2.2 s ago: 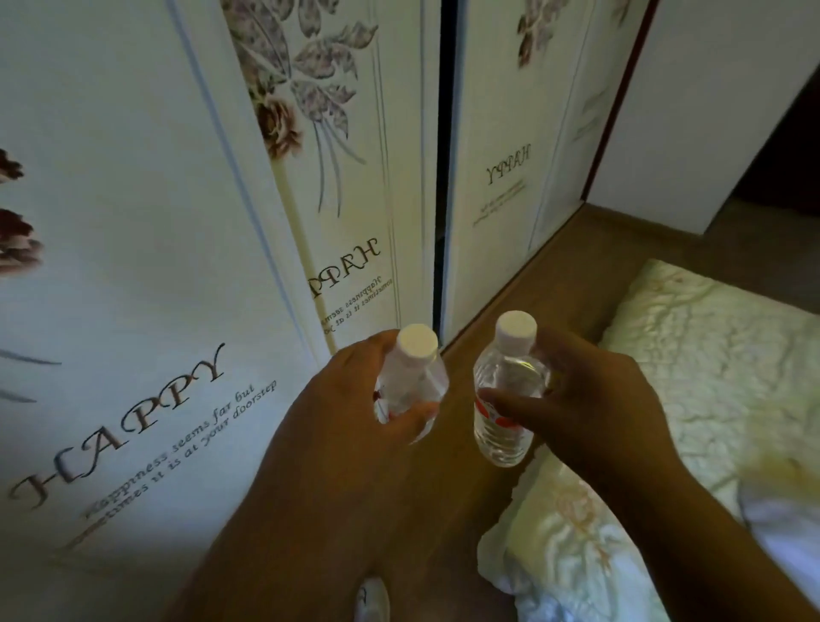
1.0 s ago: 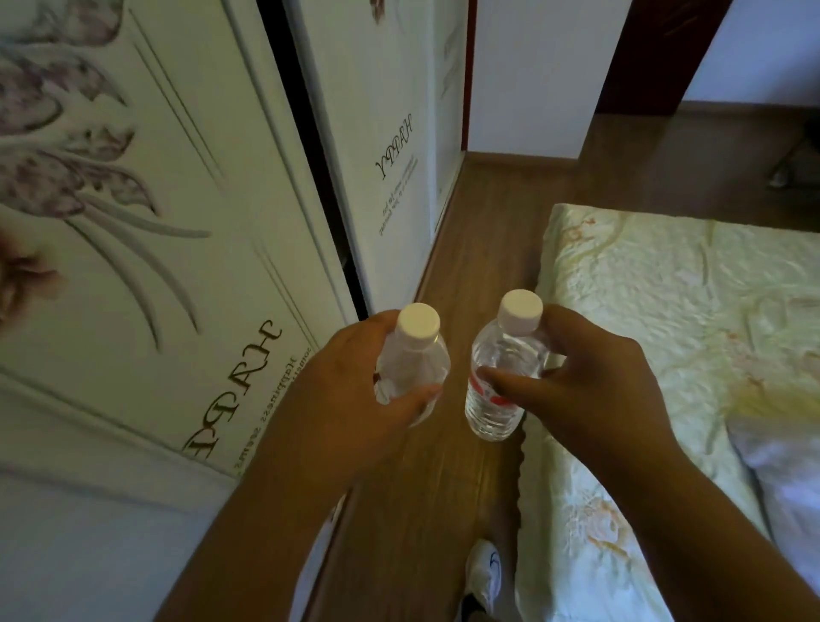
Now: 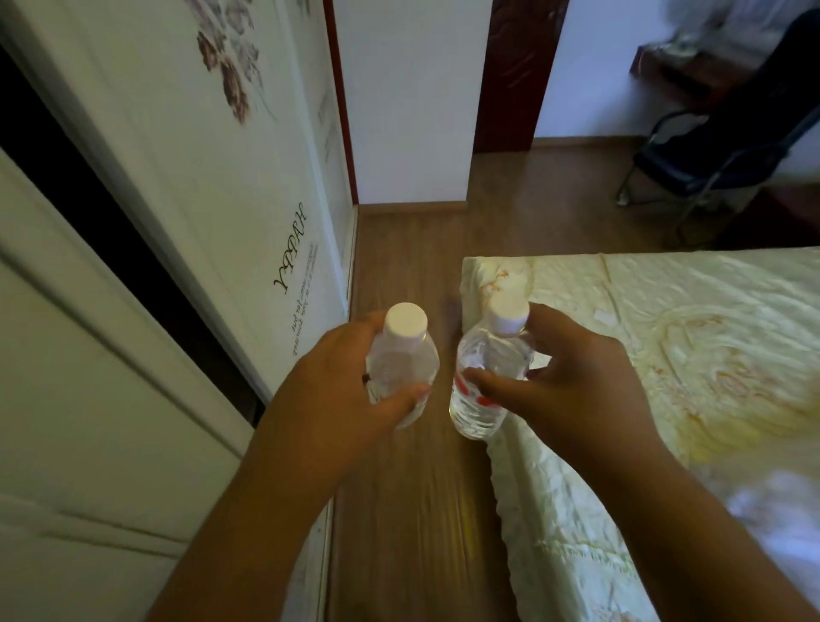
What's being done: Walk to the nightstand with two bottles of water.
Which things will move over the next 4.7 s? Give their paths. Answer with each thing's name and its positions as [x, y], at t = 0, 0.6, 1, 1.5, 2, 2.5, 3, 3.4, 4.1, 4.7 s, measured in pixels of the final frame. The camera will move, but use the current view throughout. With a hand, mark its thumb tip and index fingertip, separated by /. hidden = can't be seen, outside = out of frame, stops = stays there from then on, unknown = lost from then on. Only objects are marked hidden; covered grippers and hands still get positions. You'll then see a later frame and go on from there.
clear water bottle with white cap and red label: [402, 365] [432, 249] [461, 201] [448, 161] [400, 110] [401, 97] [408, 80] [410, 71] [384, 56] [377, 33]
clear water bottle with white cap and red label: [489, 368] [498, 248] [519, 193] [495, 165] [438, 113] [433, 97] [437, 73] [437, 72] [405, 52] [397, 32]
left hand: [427, 389]/[390, 318] [452, 262]/[422, 216] [481, 210]/[448, 173] [463, 168]/[445, 143] [410, 117]/[398, 96] [409, 101]/[398, 84] [417, 83]/[404, 71] [417, 74]/[406, 64] [390, 60]/[383, 47] [384, 39]/[376, 21]
right hand: [466, 373]/[498, 308] [481, 245]/[501, 209] [504, 188]/[518, 160] [480, 161]/[496, 142] [427, 108]/[445, 95] [424, 96]/[434, 86] [430, 71]/[437, 61] [430, 71]/[438, 61] [398, 50]/[409, 42] [391, 28]/[398, 23]

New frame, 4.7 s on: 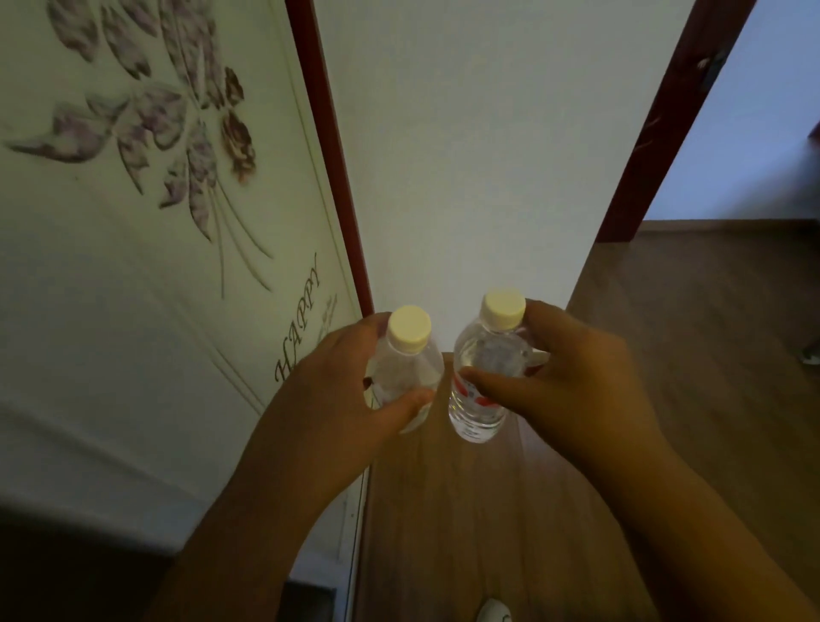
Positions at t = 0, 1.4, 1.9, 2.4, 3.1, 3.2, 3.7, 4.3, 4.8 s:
clear water bottle with white cap and red label: [405, 368] [671, 229] outside outside outside outside outside outside outside
clear water bottle with white cap and red label: [488, 368] [729, 257] outside outside outside outside outside outside outside
left hand: [433, 401]/[403, 315] [674, 247]/[701, 206] outside outside outside outside outside outside outside
right hand: [466, 375]/[490, 307] [699, 251]/[776, 237] outside outside outside outside outside outside outside

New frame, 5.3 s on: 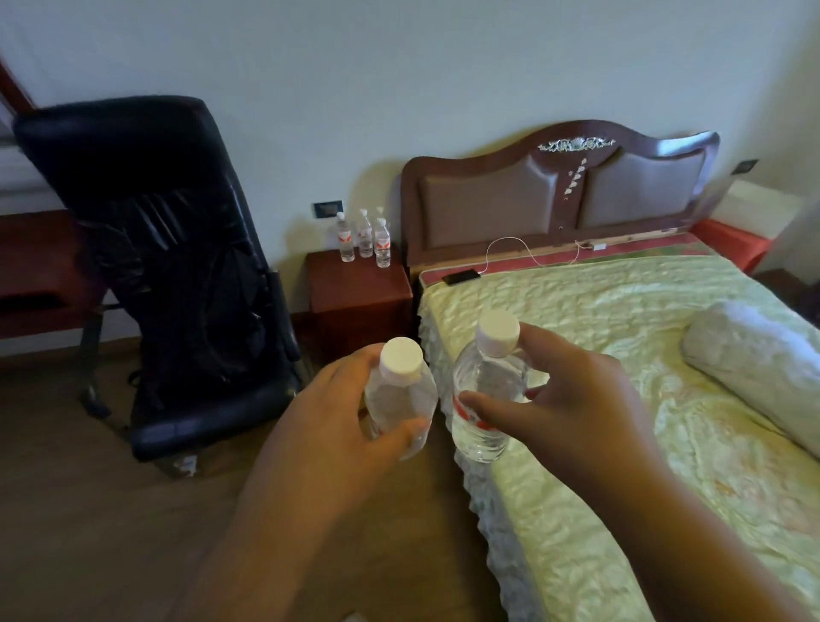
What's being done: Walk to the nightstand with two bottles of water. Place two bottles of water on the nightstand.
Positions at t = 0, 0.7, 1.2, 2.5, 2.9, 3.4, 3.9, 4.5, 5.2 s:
clear water bottle with white cap and red label: [400, 398] [326, 275] [343, 194] [316, 161] [312, 163] [329, 173] [328, 206] [341, 228] [348, 233]
clear water bottle with white cap and red label: [488, 387] [382, 267] [388, 184] [347, 154] [348, 158] [366, 162] [364, 192] [356, 214] [359, 228]
left hand: [431, 428]/[397, 344] [344, 294]/[329, 238] [363, 207]/[339, 164] [324, 169]/[314, 143] [322, 168]/[310, 148] [337, 180]/[329, 162] [336, 207]/[331, 203] [342, 231]/[340, 222] [350, 234]/[350, 227]
right hand: [465, 403]/[487, 338] [362, 275]/[389, 239] [375, 190]/[385, 158] [337, 160]/[351, 140] [340, 160]/[352, 145] [359, 165]/[367, 154] [358, 196]/[363, 187] [355, 216]/[357, 211] [358, 229]/[357, 224]

